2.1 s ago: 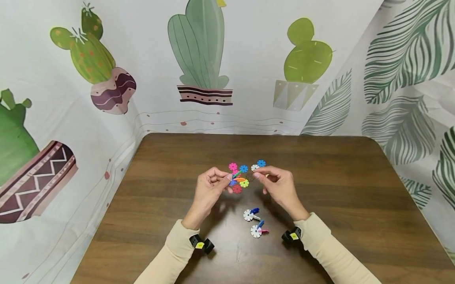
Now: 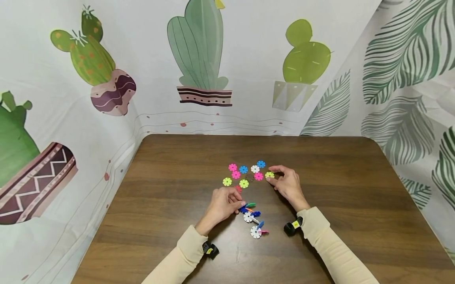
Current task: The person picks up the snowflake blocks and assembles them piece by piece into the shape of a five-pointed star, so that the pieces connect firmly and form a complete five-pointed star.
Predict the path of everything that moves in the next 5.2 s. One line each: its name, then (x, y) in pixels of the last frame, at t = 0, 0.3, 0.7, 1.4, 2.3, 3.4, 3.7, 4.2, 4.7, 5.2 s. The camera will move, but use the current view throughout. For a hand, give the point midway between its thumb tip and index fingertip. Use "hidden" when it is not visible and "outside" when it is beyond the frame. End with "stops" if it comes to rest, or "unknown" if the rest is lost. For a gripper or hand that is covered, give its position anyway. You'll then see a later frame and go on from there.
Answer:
blue, green and orange snowflake assembly: (247, 208) (247, 208) (254, 205) (245, 202) (253, 199) (265, 203) stops
white and dark blue snowflake assembly: (252, 217) (252, 217) (254, 220) hidden (261, 208) (272, 208) stops
white, blue and pink snowflake assembly: (258, 231) (258, 231) (260, 230) (256, 204) (265, 197) (275, 196) stops
yellow snowflake block: (269, 175) (269, 175) (269, 175) (272, 175) (278, 167) (274, 166) (273, 166) (270, 168) (265, 167) (257, 174)
red snowflake block: (238, 189) (238, 189) (238, 189) hidden hidden (237, 190) (237, 190) (240, 182) (243, 178) (245, 179)
left hand: (244, 204) (248, 202) (267, 228) (254, 206) (261, 200) (238, 192) (239, 191) (242, 186) (244, 178) (245, 177)
right hand: (270, 174) (270, 175) (270, 175) (270, 175) (277, 169) (272, 168) (272, 168) (271, 169) (266, 169) (258, 176)

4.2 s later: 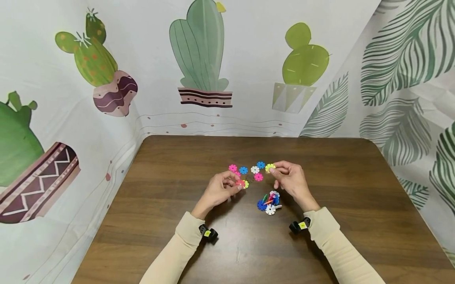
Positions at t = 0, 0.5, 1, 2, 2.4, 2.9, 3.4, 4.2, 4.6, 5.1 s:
yellow snowflake block: (270, 168) (265, 167) (257, 174) (254, 179) (252, 180) (249, 174) (244, 170) stops
left hand: (242, 186) (244, 178) (245, 177) (246, 182) (247, 182) (243, 176) stops
right hand: (271, 169) (266, 169) (258, 176) (255, 182) (254, 184) (256, 171) (262, 168) (262, 167) (266, 169) (266, 162)

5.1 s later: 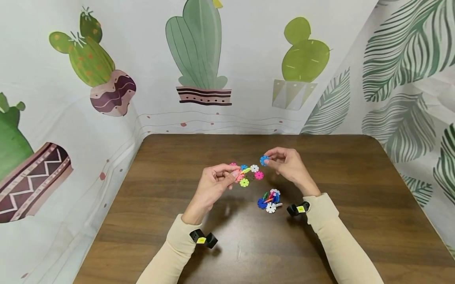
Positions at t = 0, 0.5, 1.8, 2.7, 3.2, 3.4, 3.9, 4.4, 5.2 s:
blue, green and orange snowflake assembly: (265, 200) (265, 200) (265, 200) (265, 200) (289, 194) stops
yellow snowflake block: (246, 170) (244, 168) (245, 166) (257, 192) (282, 183) stops
red snowflake block: (238, 175) (237, 173) (238, 174) (255, 201) (279, 190) stops
blue snowflake block: (264, 160) (257, 164) (245, 171) (259, 196) (284, 187) stops
left hand: (240, 173) (238, 170) (238, 172) (236, 173) (236, 174) (233, 179) (228, 180) (228, 183) (231, 175)
right hand: (266, 160) (260, 164) (250, 176) (263, 197) (288, 189) (289, 186) (282, 172) (273, 163) (267, 166)

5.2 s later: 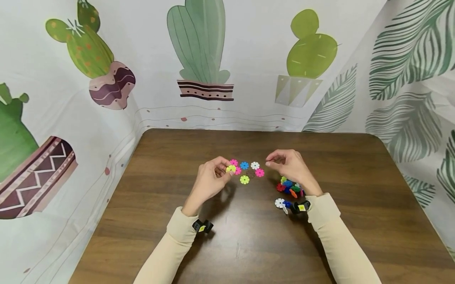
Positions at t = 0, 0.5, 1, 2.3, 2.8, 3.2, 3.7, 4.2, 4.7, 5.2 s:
yellow snowflake block: (231, 170) (228, 167) (228, 167) (235, 169) (243, 177) (243, 177) (246, 181) (246, 184) (246, 185) (233, 171)
pink snowflake block: (259, 173) (259, 172) (259, 172) (265, 161) (254, 170) (254, 171) (255, 176) (255, 178) (254, 180) (240, 165)
left hand: (232, 172) (230, 169) (230, 169) (237, 172) (246, 180) (246, 180) (248, 185) (249, 188) (248, 191) (233, 174)
right hand: (268, 163) (261, 173) (262, 174) (266, 162) (257, 171) (256, 173) (258, 179) (258, 182) (256, 184) (250, 171)

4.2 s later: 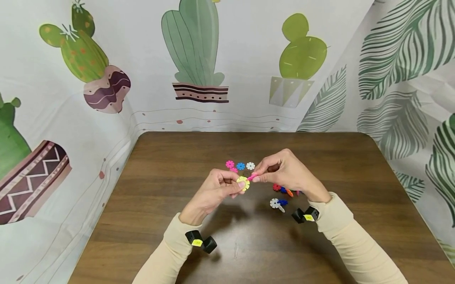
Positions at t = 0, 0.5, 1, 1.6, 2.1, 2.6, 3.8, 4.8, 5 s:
yellow snowflake block: (243, 184) (243, 184) (229, 172) (229, 171) (230, 171) (232, 172) (230, 171) (234, 171) (230, 167)
pink snowflake block: (252, 177) (250, 180) (236, 165) (236, 165) (237, 166) (238, 166) (238, 164) (239, 164) (235, 161)
left hand: (245, 188) (245, 191) (230, 175) (228, 171) (230, 172) (230, 172) (231, 171) (233, 172) (229, 169)
right hand: (255, 181) (253, 183) (246, 171) (246, 174) (249, 175) (253, 175) (244, 172) (243, 171) (241, 169)

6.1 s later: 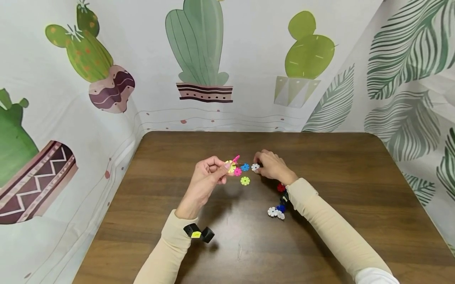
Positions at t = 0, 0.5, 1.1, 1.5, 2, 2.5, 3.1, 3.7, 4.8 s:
yellow snowflake block: (230, 166) (231, 167) (231, 164) (233, 165) (235, 168) (235, 170) (238, 172) (239, 174) (237, 190)
pink snowflake block: (236, 159) (236, 160) (240, 163) (242, 164) (244, 166) (244, 169) (247, 171) (248, 173) (244, 183)
white snowflake block: (255, 167) (257, 161) (252, 159) (252, 160) (253, 162) (254, 165) (255, 167) (256, 169) (250, 178)
left hand: (229, 168) (230, 168) (232, 165) (235, 166) (237, 169) (238, 172) (241, 174) (242, 175) (247, 179)
right hand: (256, 168) (258, 161) (254, 161) (253, 162) (256, 166) (257, 170) (259, 172) (259, 174) (263, 175)

